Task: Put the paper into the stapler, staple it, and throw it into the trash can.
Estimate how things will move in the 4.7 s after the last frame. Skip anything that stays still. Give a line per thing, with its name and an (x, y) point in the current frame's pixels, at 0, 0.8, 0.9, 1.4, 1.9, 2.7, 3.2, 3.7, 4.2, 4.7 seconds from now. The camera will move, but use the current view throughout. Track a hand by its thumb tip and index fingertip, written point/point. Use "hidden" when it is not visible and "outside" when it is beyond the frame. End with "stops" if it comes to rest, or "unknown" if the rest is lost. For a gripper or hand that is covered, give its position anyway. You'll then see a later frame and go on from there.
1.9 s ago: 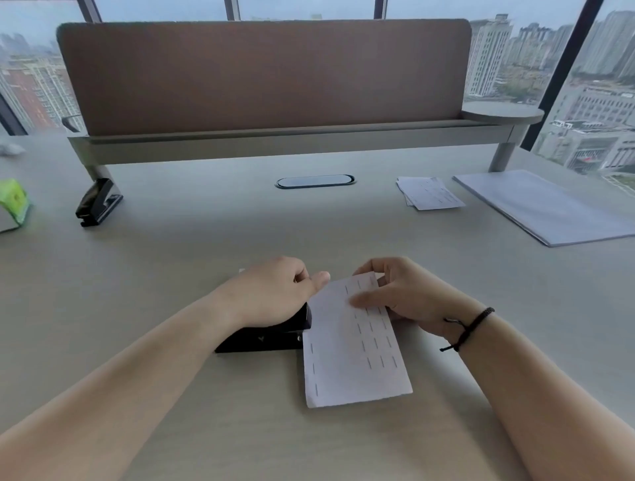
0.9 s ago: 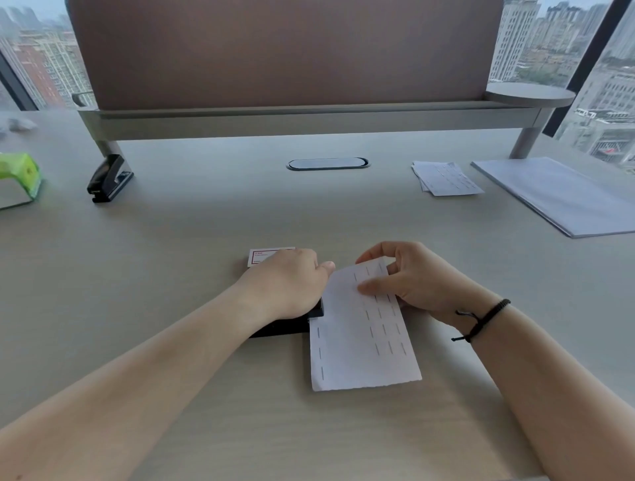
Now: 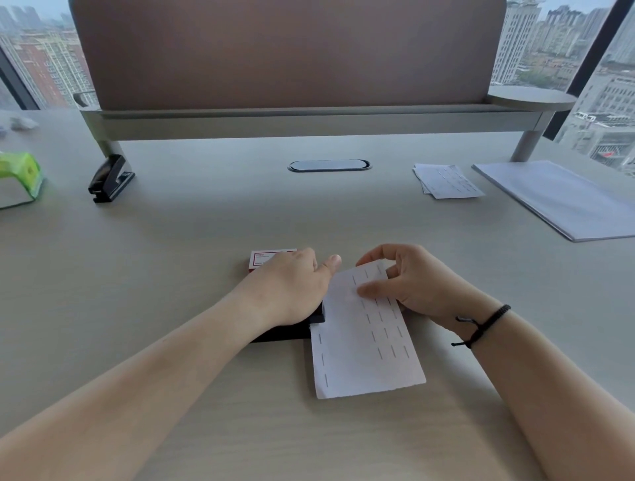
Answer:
white paper slip with staples: (364, 332) (364, 343) (364, 344) (361, 342) (374, 329) (384, 270) (334, 244) (416, 294) outside outside
black stapler: (286, 328) (295, 323) (298, 324) (303, 322) (283, 304) (283, 304) (283, 304) (283, 304) hidden hidden
left hand: (337, 253)/(312, 283) (312, 270)/(309, 281) (312, 273)/(309, 280) (330, 264)/(313, 280) (302, 233)/(299, 257) (327, 257)/(325, 272) (300, 241)/(308, 260) (393, 275)/(396, 301) outside outside
right hand: (361, 291)/(361, 270) (359, 291)/(360, 267) (358, 289)/(360, 266) (351, 297)/(350, 266) (375, 288)/(363, 259) (390, 235)/(366, 230) (378, 255)/(359, 257) (476, 295)/(479, 305) outside outside

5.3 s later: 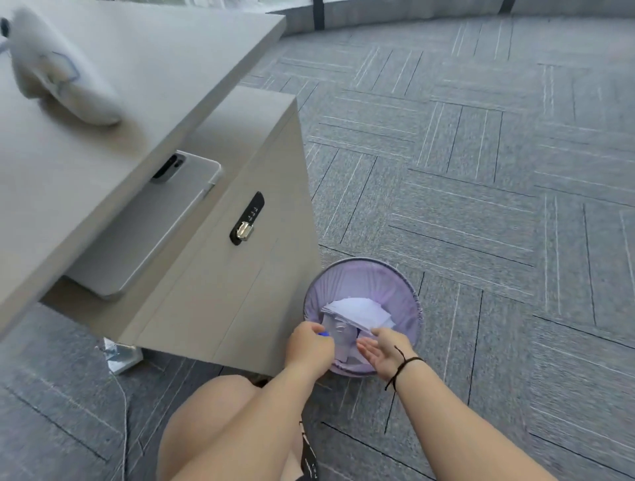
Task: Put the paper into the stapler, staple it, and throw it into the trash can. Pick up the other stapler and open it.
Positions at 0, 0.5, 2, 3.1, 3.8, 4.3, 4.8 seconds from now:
left hand: (327, 344)/(329, 332) (285, 323)/(296, 324) unknown
right hand: (369, 334)/(366, 336) (326, 317)/(324, 309) unknown

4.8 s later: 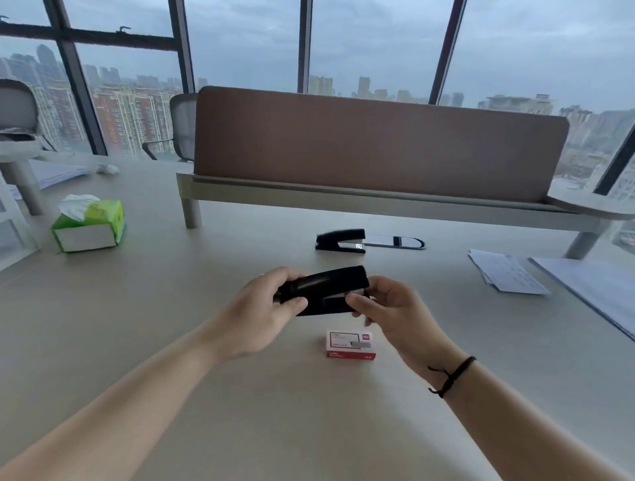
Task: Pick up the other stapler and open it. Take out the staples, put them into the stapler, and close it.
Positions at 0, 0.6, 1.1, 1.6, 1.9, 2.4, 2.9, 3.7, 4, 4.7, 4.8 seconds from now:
black stapler: (322, 292) outside outside outside outside outside outside stops
red and white staple box: (350, 345) (350, 345) (350, 345) (350, 345) (350, 345) (350, 345) (350, 345) (352, 354) (357, 358) (362, 361) (362, 361)
left hand: (301, 297)/(311, 284) outside outside outside/(312, 433) outside/(283, 446) outside/(239, 479) (288, 399)/(289, 362) (344, 369)/(345, 328) (338, 377)/(341, 331) (329, 356)/(324, 361) (325, 357)/(324, 363)
right hand: (349, 301)/(346, 296) outside outside outside outside outside (435, 452)/(416, 382) (354, 376)/(357, 321) (361, 373)/(357, 341) (364, 380)/(362, 350) (365, 380)/(362, 349)

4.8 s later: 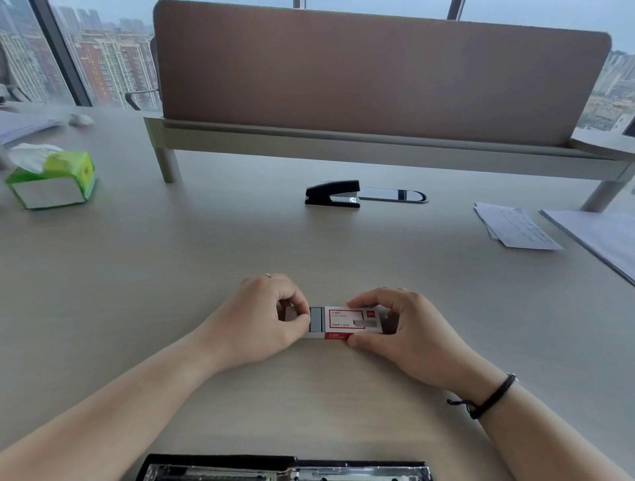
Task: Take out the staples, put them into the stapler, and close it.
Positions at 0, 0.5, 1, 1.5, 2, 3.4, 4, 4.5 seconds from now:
strip of staples: hidden hidden hidden hidden hidden hidden (327, 361) (331, 344)
left hand: (306, 318)/(304, 324) (295, 293)/(292, 301) (301, 296)/(302, 305) (313, 304)/(312, 310) (323, 310)/(324, 316) (316, 378)/(321, 371) (324, 367)/(333, 357) (324, 355)/(320, 360)
right hand: (348, 341)/(347, 309) (349, 340)/(349, 308) (346, 341)/(344, 311) (335, 341)/(335, 305) (328, 329)/(328, 310) (326, 428)/(324, 423) (328, 364)/(330, 368) (335, 348)/(333, 344)

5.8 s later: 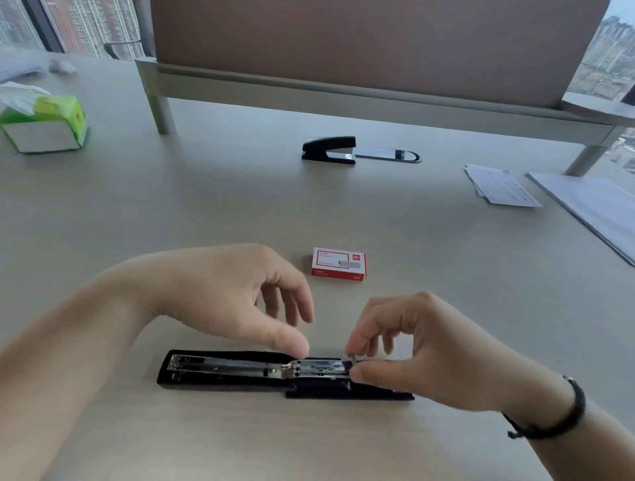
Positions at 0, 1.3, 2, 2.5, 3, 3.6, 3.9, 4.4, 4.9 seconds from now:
black stapler: (288, 375) (291, 374) (310, 367) (338, 355) (355, 357) (361, 361) (359, 368) (359, 370) (347, 373)
strip of staples: (355, 359) (371, 368) hidden hidden hidden hidden hidden hidden hidden
left hand: (311, 354)/(315, 322) (275, 409)/(288, 355) (290, 378)/(304, 311) (356, 379)/(371, 336) (380, 383)/(397, 354) (385, 397)/(400, 361) (379, 396)/(385, 369) (378, 393)/(384, 364) (452, 240)/(449, 242)
right hand: (352, 376)/(351, 364) (348, 387)/(342, 371) (352, 388)/(360, 374) (353, 388)/(359, 368) (353, 387)/(355, 362) (367, 391)/(378, 350) (401, 357)/(398, 352) (404, 356)/(394, 355) (457, 250)/(458, 239)

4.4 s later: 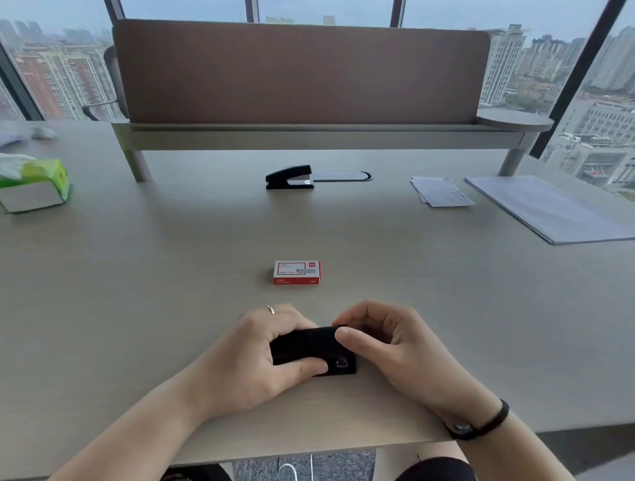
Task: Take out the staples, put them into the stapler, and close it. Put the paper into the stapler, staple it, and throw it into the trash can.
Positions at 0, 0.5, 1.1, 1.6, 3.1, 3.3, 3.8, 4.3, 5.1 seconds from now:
white paper slip with staples: (443, 191) (443, 191) (444, 186) (449, 188) (403, 293) (405, 325) (388, 358) (396, 373) (394, 369)
left hand: (324, 365)/(328, 341) (379, 238)/(377, 240) (413, 196)/(420, 197) (431, 190)/(430, 194) (349, 273)/(339, 286) (352, 281)/(335, 295) (371, 285)/(319, 312) (364, 292)/(314, 316) (361, 299)/(319, 321)
right hand: (339, 330)/(334, 332) (392, 247)/(393, 238) (432, 203)/(447, 199) (439, 201)/(447, 205) (417, 286)/(407, 288) (416, 317)/(407, 317) (396, 341)/(391, 344) (403, 353)/(402, 357) (400, 351)/(399, 355)

